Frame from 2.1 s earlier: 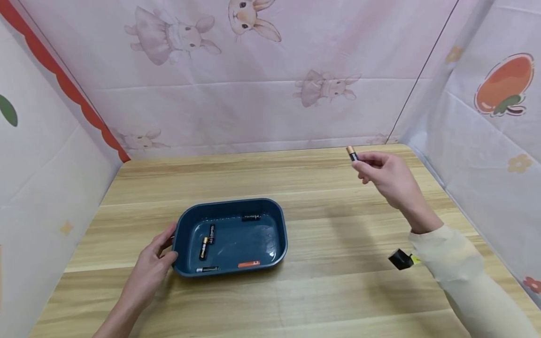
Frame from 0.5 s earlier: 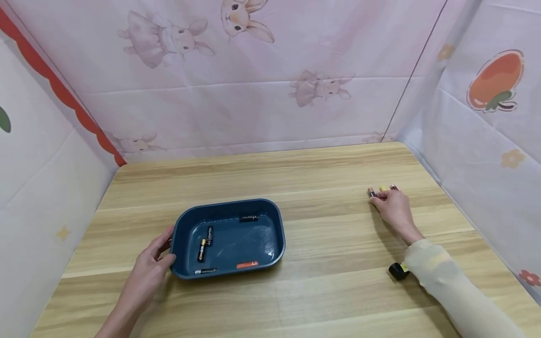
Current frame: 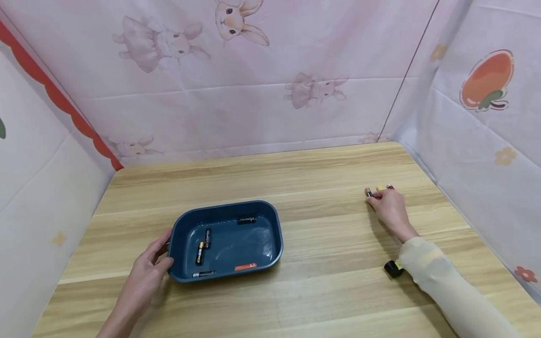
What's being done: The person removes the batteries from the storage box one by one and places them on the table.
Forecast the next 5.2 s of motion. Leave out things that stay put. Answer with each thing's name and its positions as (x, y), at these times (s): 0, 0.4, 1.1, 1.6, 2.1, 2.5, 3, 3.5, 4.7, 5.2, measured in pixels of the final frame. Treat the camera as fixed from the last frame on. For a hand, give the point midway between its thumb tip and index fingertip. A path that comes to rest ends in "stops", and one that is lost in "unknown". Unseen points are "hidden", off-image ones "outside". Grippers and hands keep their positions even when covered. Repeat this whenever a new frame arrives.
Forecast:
right hand: (364, 199) (364, 200) (365, 199) (367, 197) (349, 188) (305, 191) (234, 216) (209, 232) (214, 240) (223, 238)

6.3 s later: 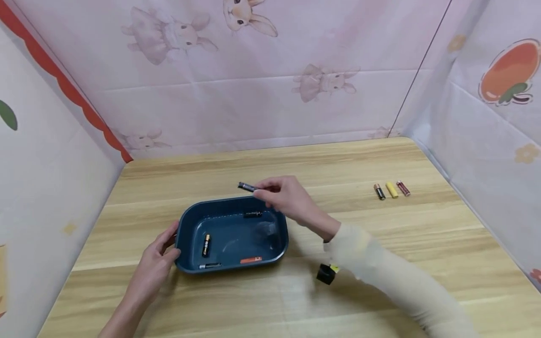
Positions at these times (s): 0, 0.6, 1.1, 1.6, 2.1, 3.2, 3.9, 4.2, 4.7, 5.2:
dark gray battery: (248, 188) (321, 167) (360, 181) (367, 189) stops
right hand: (251, 193) (320, 173) (357, 186) (365, 195) (367, 195) (366, 197) (369, 201) (370, 193) (337, 178) (280, 189)

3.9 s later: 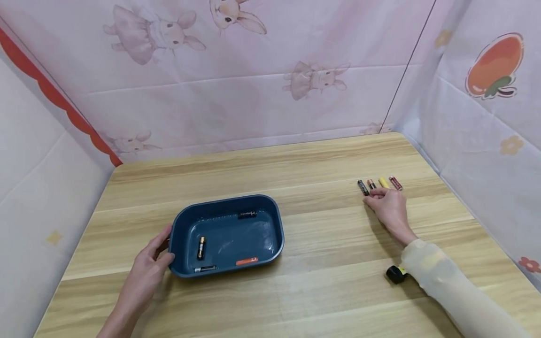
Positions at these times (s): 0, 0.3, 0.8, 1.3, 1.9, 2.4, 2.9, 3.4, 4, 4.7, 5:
black and gold battery: (201, 247) (201, 247) (201, 247) (201, 247) (201, 247) (201, 247) (187, 251) (186, 249) (183, 244) (226, 209) (254, 188)
right hand: (362, 197) (363, 189) (330, 176) (273, 189) (214, 237) (201, 253) (190, 254) (183, 258) (177, 253) (220, 216) (248, 196)

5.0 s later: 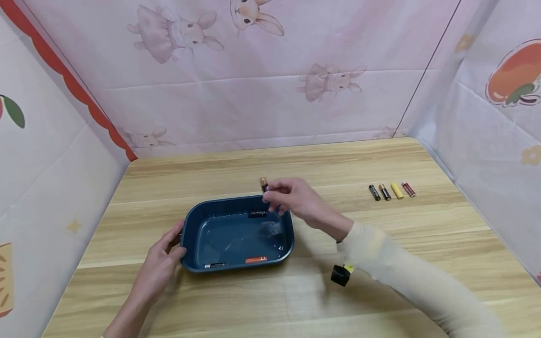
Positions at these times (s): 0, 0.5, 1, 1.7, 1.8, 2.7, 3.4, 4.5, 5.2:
black and gold battery: (265, 187) (324, 159) (359, 166) (365, 190) (365, 191) (364, 193) (364, 193) hidden (363, 193)
right hand: (260, 195) (318, 165) (352, 171) (359, 195) (360, 197) (358, 198) (361, 200) (345, 182) (263, 210)

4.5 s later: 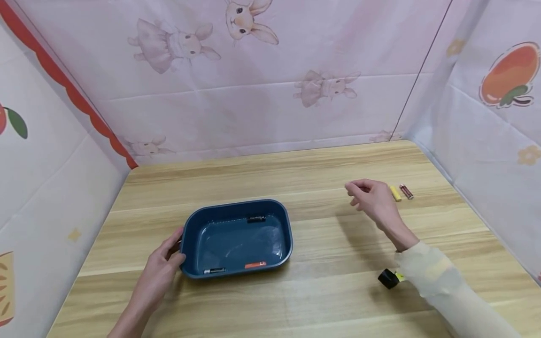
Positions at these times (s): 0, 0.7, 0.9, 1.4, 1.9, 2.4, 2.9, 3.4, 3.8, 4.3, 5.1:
black battery: (256, 219) (256, 219) (256, 219) (254, 219) (259, 214) (254, 214) (241, 215) (243, 212) (268, 198) (297, 177) (354, 173)
right hand: (342, 186) (261, 214) (250, 222) (245, 223) (248, 220) (244, 214) (240, 214) (243, 210) (255, 202) (287, 182) (346, 178)

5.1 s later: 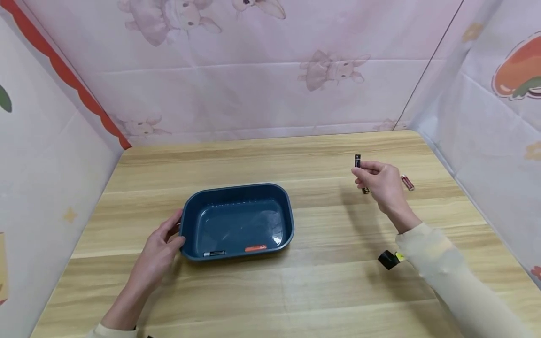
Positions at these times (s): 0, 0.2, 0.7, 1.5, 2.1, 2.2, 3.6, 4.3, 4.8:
black battery: (358, 163) (357, 174) (355, 185) (350, 186) (352, 185) stops
right hand: (350, 168) (349, 178) (348, 189) (347, 190) (349, 190) (349, 190) (247, 225) (246, 245) (254, 254)

